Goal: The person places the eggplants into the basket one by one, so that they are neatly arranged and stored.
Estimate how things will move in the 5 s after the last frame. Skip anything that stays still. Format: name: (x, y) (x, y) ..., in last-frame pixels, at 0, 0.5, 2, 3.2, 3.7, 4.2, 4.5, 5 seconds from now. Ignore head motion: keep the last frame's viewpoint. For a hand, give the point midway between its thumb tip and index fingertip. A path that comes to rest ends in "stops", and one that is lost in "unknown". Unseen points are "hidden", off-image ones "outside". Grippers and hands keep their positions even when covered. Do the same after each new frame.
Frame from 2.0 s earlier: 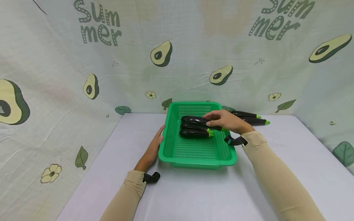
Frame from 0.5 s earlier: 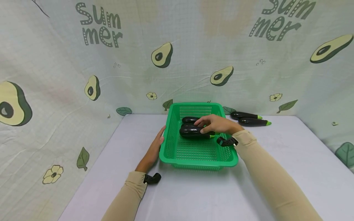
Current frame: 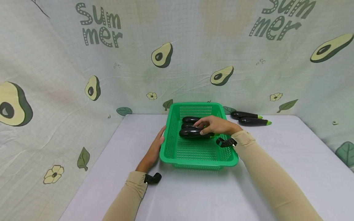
dark purple eggplant: (195, 133) (195, 133) (197, 138) stops
right hand: (198, 131) (198, 132) (198, 137) (198, 135) (204, 118) (222, 112) (232, 112) (250, 112)

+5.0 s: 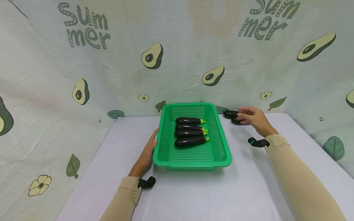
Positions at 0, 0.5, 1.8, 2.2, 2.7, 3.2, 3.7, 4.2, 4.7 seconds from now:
right hand: (241, 111) (248, 113) (251, 115) (249, 118) (246, 120) (246, 121) (246, 117) stops

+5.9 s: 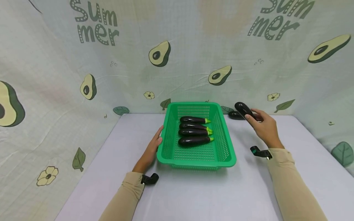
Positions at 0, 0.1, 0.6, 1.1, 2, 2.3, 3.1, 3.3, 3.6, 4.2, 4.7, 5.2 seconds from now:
dark purple eggplant: (248, 113) (247, 112) (242, 113) (237, 113) (224, 118) (222, 119) (216, 123) (212, 125) (209, 125) (202, 126) (197, 128) (194, 133)
right hand: (252, 113) (252, 112) (247, 112) (241, 113) (227, 118) (226, 119) (219, 123) (215, 125) (212, 126) (205, 127) (200, 127) (195, 132)

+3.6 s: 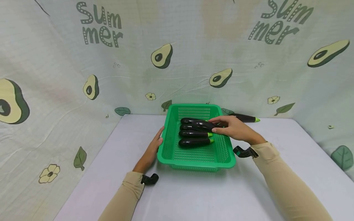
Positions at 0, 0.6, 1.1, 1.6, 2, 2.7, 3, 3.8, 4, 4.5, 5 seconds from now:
dark purple eggplant: (209, 126) (202, 127) (197, 129) (194, 134) (193, 139) (193, 145) (193, 146) (192, 148) (193, 150) stops
right hand: (212, 127) (206, 128) (200, 128) (196, 133) (194, 138) (193, 145) (194, 145) (194, 148) (193, 146) (198, 133) (216, 119)

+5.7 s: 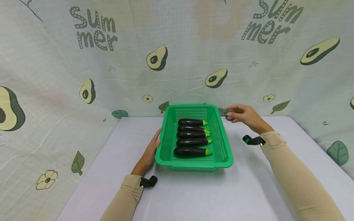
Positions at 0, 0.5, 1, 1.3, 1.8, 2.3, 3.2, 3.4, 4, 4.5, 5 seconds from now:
right hand: (230, 112) (236, 111) (239, 109) (239, 110) (241, 111) (239, 114) (240, 118) (241, 118) (244, 117) (246, 115) (247, 118)

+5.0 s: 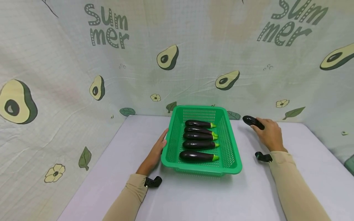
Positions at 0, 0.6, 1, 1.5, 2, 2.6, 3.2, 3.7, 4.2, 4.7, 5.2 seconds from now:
dark purple eggplant: (256, 123) (253, 125) (256, 125) (255, 124) (255, 124) (254, 124) (249, 122) (243, 123) (233, 125) (230, 124) (225, 125)
right hand: (258, 123) (255, 125) (258, 124) (257, 123) (257, 122) (255, 122) (251, 120) (243, 121) (233, 123) (230, 123) (224, 124)

